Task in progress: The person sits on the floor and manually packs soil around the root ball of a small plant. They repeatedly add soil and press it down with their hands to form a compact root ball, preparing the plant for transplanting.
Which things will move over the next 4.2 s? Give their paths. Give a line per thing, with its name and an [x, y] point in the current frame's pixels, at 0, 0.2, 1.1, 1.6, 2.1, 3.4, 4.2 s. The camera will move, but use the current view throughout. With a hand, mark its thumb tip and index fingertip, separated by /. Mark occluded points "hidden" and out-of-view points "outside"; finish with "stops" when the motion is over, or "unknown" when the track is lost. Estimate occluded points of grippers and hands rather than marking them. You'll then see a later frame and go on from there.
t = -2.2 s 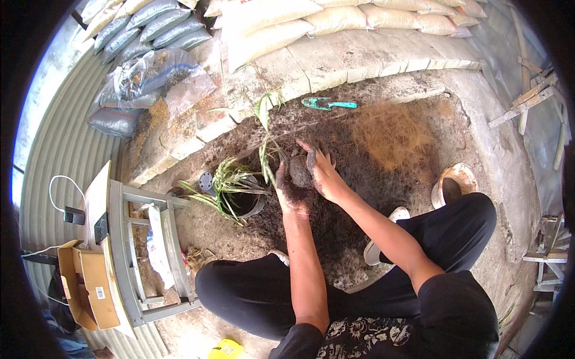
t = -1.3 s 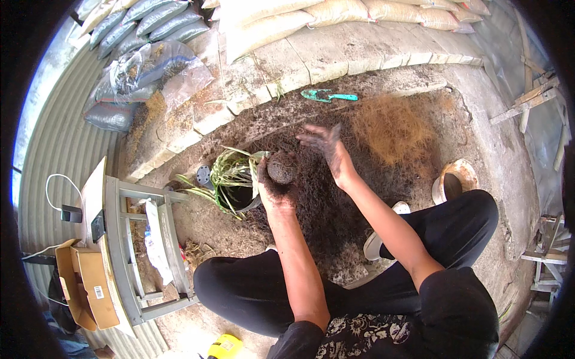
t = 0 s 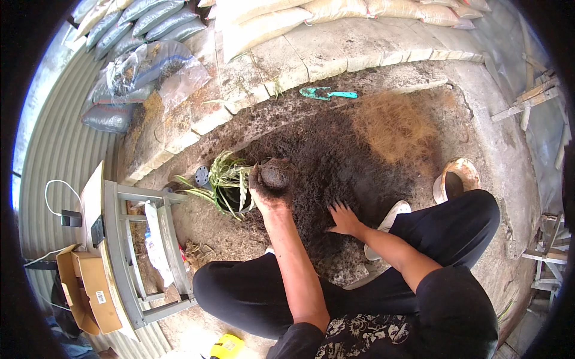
small leafy plant with soil root ball: [274, 176] [274, 177] [277, 173] [277, 173] [273, 174] [303, 175] [312, 167]
handful of dark soil: hidden hidden [329, 217] [331, 193] [318, 185] hidden hidden
left hand: [255, 167]/[268, 160] [255, 167]/[267, 160] [257, 164]/[268, 156] [252, 167]/[264, 161] [252, 168]/[263, 162] [277, 156]/[296, 144] [300, 152]/[303, 147]
right hand: [329, 230]/[330, 203] [329, 228]/[329, 210] [327, 219]/[329, 210] [326, 183]/[317, 182] [317, 170]/[305, 169] [306, 183]/[298, 171] [315, 141]/[307, 148]

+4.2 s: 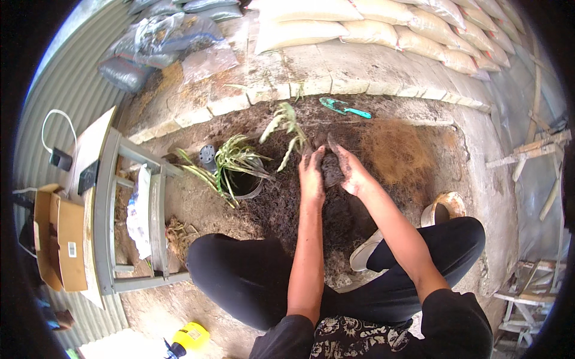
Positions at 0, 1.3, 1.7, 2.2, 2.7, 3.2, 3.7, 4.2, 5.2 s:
small leafy plant with soil root ball: [329, 167] [298, 159] [307, 163] [308, 169] [299, 168] [308, 169] [318, 167] [294, 171] [315, 181]
left hand: [324, 150]/[325, 146] [287, 146]/[299, 140] [297, 143]/[308, 138] [300, 148]/[312, 145] [291, 154]/[302, 148] [301, 157]/[312, 153] [302, 155]/[314, 148] [272, 160]/[291, 152] [302, 161]/[316, 153]
right hand: [337, 144]/[326, 149] [304, 159]/[303, 144] [317, 167]/[314, 150] [323, 164]/[315, 152] [313, 162]/[302, 154] [320, 157]/[312, 154] [332, 154]/[321, 174] [308, 157]/[300, 162] [346, 155]/[331, 143]

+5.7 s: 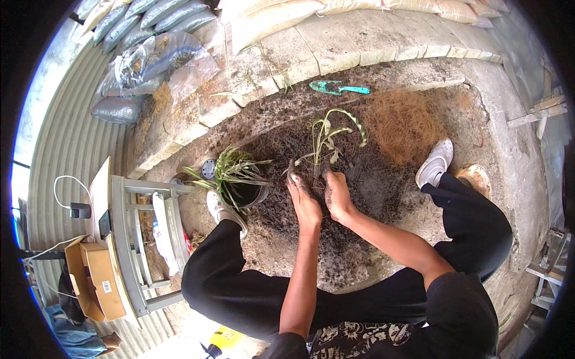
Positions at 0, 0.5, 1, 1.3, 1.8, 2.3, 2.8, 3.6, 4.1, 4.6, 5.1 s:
small leafy plant with soil root ball: [317, 183] [319, 185] [319, 188] [324, 179] [326, 178] [317, 187] [319, 184] [333, 168] [326, 172] [302, 185] [300, 185]
left hand: [292, 176]/[292, 163] [306, 177]/[301, 170] [286, 176]/[282, 179] [269, 203]/[258, 201] [273, 195]/[257, 191] [301, 177]/[294, 173] [272, 179]/[272, 184] [236, 204]/[222, 209] [265, 178]/[262, 171] [285, 176]/[297, 160] [285, 178]/[296, 167]
right hand: [326, 168]/[318, 178] [328, 150]/[311, 154] [325, 154]/[312, 158] [336, 144]/[328, 151] [335, 144]/[322, 150] [316, 155]/[302, 164] [327, 147]/[312, 153] [345, 129]/[322, 140] [340, 133]/[320, 143] [310, 171]/[297, 159] [307, 170]/[300, 168]

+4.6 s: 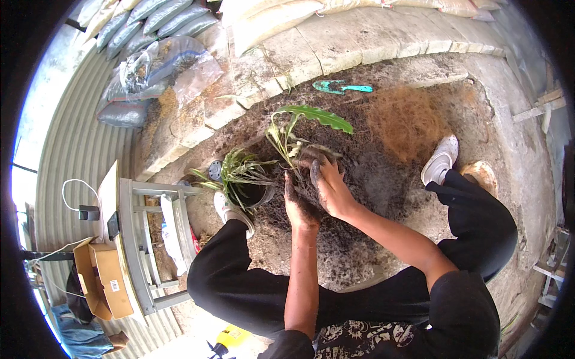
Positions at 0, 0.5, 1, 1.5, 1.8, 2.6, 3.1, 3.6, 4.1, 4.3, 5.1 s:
small leafy plant with soil root ball: [305, 184] [304, 184] [301, 183] [310, 169] [303, 179] [308, 182] [299, 181] [300, 183] [304, 184] [303, 184] [298, 186]
left hand: [289, 175]/[301, 159] [290, 177]/[300, 166] [287, 178]/[296, 166] [269, 172]/[296, 161] [273, 174]/[291, 157] [277, 174]/[296, 161] [273, 174]/[289, 158] [280, 173]/[288, 163] [283, 175]/[292, 167] [285, 175]/[294, 167] [279, 178]/[291, 169]
right hand: [313, 170]/[301, 158] [311, 169]/[304, 167] [307, 175]/[303, 165] [321, 154]/[316, 153] [309, 166]/[304, 159] [314, 187]/[309, 169] [301, 195]/[302, 162] [317, 164]/[326, 154] [301, 205]/[312, 165] [303, 198]/[314, 173] [335, 144]/[331, 141]

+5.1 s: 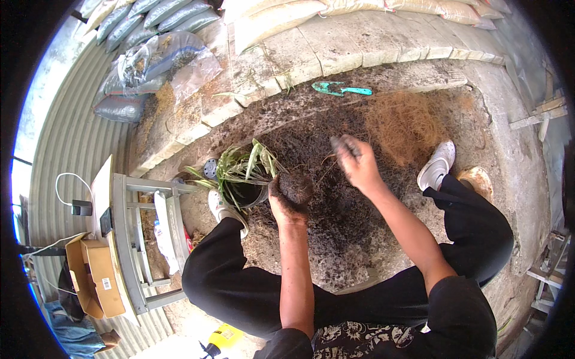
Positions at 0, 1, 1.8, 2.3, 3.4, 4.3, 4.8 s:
small leafy plant with soil root ball: [295, 187] [284, 186] [296, 188] [294, 191] [305, 200] [292, 202] [284, 204]
left hand: [276, 178]/[288, 169] [263, 181]/[271, 171] [273, 174]/[287, 164] [272, 177]/[287, 167] [290, 181]/[297, 158] [271, 186]/[285, 156] [261, 185]/[280, 159]
right hand: [335, 146]/[331, 143] [300, 191]/[300, 190] [319, 169]/[330, 158] [347, 135]/[345, 130] [326, 175]/[322, 166] [345, 144]/[334, 127] [322, 189]/[314, 177]

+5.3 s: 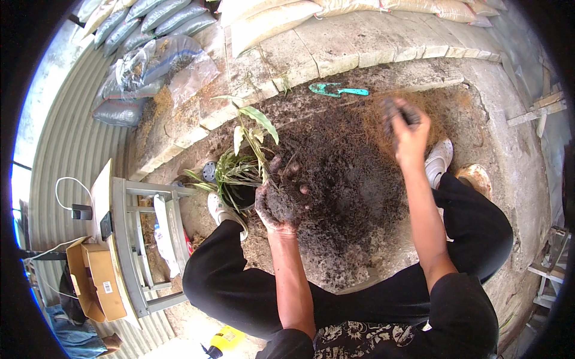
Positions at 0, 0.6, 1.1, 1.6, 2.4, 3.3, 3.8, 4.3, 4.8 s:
small leafy plant with soil root ball: [284, 201] [298, 196] [308, 191] [287, 193] [280, 183] [288, 198] [289, 203] [288, 208] [293, 204]
left hand: [261, 185]/[277, 157] [278, 180]/[290, 156] [289, 177]/[293, 160] [264, 179]/[278, 160] [257, 181]/[265, 163] [271, 182]/[285, 165] [264, 186]/[282, 161] [261, 191]/[282, 159] [267, 188]/[292, 159]
right hand: [387, 112]/[386, 101] [320, 165]/[323, 155] [320, 170]/[324, 163] [359, 122]/[360, 116] [304, 212]/[306, 203] [314, 181]/[308, 167] [324, 170]/[323, 163] [317, 187]/[311, 178] [347, 150]/[343, 145]

